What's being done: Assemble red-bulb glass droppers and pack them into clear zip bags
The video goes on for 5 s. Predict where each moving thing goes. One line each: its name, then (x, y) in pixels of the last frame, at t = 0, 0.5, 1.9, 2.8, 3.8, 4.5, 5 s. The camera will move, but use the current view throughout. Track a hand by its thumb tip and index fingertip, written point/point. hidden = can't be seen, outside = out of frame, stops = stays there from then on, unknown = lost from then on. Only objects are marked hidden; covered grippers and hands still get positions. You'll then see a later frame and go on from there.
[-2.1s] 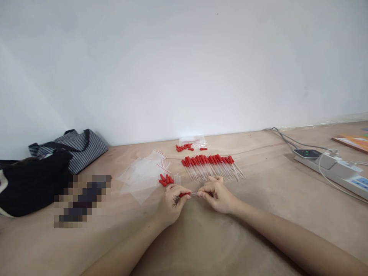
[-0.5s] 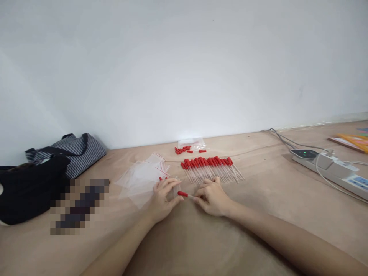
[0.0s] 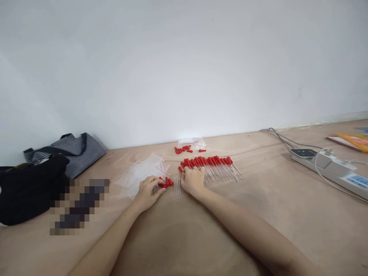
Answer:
red rubber bulb: (161, 185) (160, 180) (184, 196) (186, 194) (188, 203) (182, 197) hidden
clear glass dropper tube: (180, 190) (183, 186) (196, 195) (196, 194) (197, 203) (195, 197) hidden
left hand: (164, 188)/(166, 185) (162, 182)/(163, 178) (189, 196)/(190, 196) (189, 194)/(190, 194) (194, 203)/(195, 206) (189, 197)/(189, 192) (167, 187)/(167, 184)
right hand: (184, 175)/(185, 174) (183, 189)/(187, 189) (202, 197)/(196, 196) (201, 195)/(197, 197) (197, 200)/(199, 211) (201, 198)/(196, 198) (213, 170)/(212, 170)

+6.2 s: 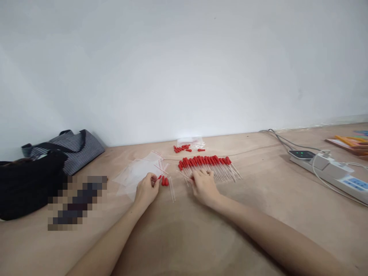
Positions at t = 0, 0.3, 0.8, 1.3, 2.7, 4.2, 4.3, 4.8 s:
red rubber bulb: (159, 178) (180, 184) (186, 189) (185, 191) (185, 197) hidden hidden hidden
clear glass dropper tube: (187, 179) (205, 183) (197, 190) (196, 189) (195, 196) hidden hidden hidden
clear glass dropper tube: hidden hidden hidden hidden hidden (173, 187) (173, 187) (176, 180)
left hand: (158, 180)/(157, 182) (175, 186)/(180, 183) (186, 191)/(189, 191) (187, 192)/(189, 192) (190, 198)/(191, 199) (166, 186)/(167, 181) stops
right hand: (189, 179)/(189, 181) (214, 188)/(208, 185) (207, 193)/(200, 194) (203, 192)/(195, 190) (198, 196)/(195, 199) (184, 185)/(188, 185) (173, 190)/(178, 188) (179, 184)/(182, 186)

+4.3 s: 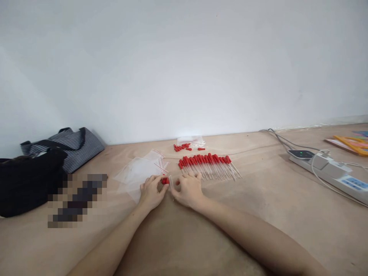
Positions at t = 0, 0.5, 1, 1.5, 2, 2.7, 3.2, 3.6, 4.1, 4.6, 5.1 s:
red rubber bulb: (164, 181) (163, 179) (181, 186) (182, 188) (183, 193) (185, 199) (184, 194) (188, 170) (200, 161) hidden hidden
clear glass dropper tube: (172, 183) (176, 178) (199, 184) (195, 185) (194, 192) (195, 196) (194, 194) (198, 177) hidden hidden hidden
clear glass dropper tube: (170, 188) (170, 188) (170, 188) (170, 188) (170, 188) (170, 188) (170, 188) (170, 188) (170, 188) (168, 182) (195, 180)
left hand: (166, 185)/(167, 179) (165, 182)/(166, 181) (181, 187)/(184, 186) (184, 189)/(187, 188) (187, 194)/(188, 196) (189, 198)/(189, 202) (186, 195)/(187, 198) (173, 183)/(172, 176) (164, 185)/(161, 180) (161, 184)/(162, 180) (173, 184)/(176, 184)
right hand: (173, 188)/(178, 187) (179, 182)/(182, 184) (207, 188)/(199, 187) (203, 189)/(196, 188) (203, 191)/(196, 192) (197, 195)/(199, 205) (197, 193)/(197, 202) (203, 182)/(199, 183) (200, 169)/(199, 167) (167, 186)/(173, 184) (201, 181)/(198, 181)

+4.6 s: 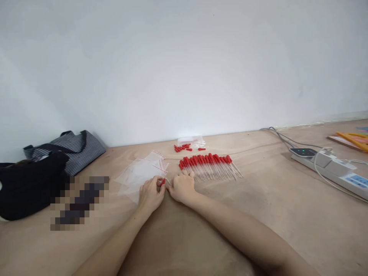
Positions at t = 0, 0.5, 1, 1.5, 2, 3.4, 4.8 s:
red rubber bulb: (163, 182) (174, 184) (186, 190) (185, 193) (185, 198) (177, 179) (177, 168)
clear glass dropper tube: (169, 183) (196, 181) (195, 188) (194, 193) (195, 197) (187, 190) (183, 178)
left hand: (162, 185)/(163, 181) (174, 185)/(177, 185) (187, 192)/(189, 191) (188, 193)/(190, 194) (191, 198)/(191, 200) (187, 181)/(183, 184) (181, 181)/(184, 178)
right hand: (168, 187)/(174, 184) (202, 181)/(199, 182) (204, 190)/(200, 191) (201, 193)/(196, 194) (199, 196)/(199, 201) (192, 196)/(193, 201) (202, 208)/(195, 195)

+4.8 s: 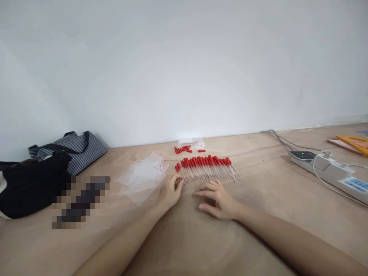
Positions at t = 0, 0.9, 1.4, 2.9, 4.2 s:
clear zip bag: (141, 191) (138, 189) (180, 203) (181, 205) (183, 204)
glass dropper with red bulb: hidden hidden hidden (217, 166) (208, 187)
left hand: (181, 182)/(184, 179) (153, 185)/(155, 189) (192, 218)/(193, 196) (188, 216)/(191, 197) (189, 213)/(191, 194)
right hand: (200, 209)/(194, 196) (205, 221)/(194, 199) (205, 201)/(200, 198) (210, 156)/(213, 155) (218, 180)/(217, 180)

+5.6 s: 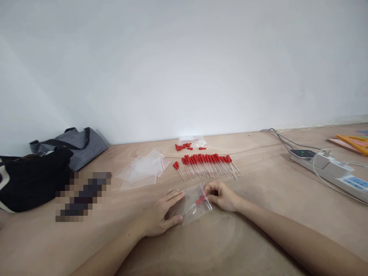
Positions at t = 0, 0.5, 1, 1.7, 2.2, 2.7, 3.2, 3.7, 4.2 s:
glass dropper with red bulb: hidden hidden (224, 163) (219, 184) (201, 202) (194, 206) stops
glass dropper with red bulb: hidden hidden hidden hidden (232, 165) (232, 165) (234, 161) (219, 181) (197, 199)
left hand: (180, 219)/(184, 195) (183, 216)/(190, 203) (183, 216)/(189, 204) (183, 215)/(189, 202) (185, 217)/(190, 199) (184, 217)/(189, 199) (184, 217)/(190, 199) (184, 216)/(189, 197) (183, 216)/(186, 192)
right hand: (204, 199)/(203, 200) (216, 166)/(217, 168) (216, 155)/(217, 155) (223, 169)/(223, 176) (209, 200)/(209, 200) (223, 165)/(224, 166) (228, 154)/(233, 157) (224, 170)/(227, 170) (205, 192)/(205, 189)

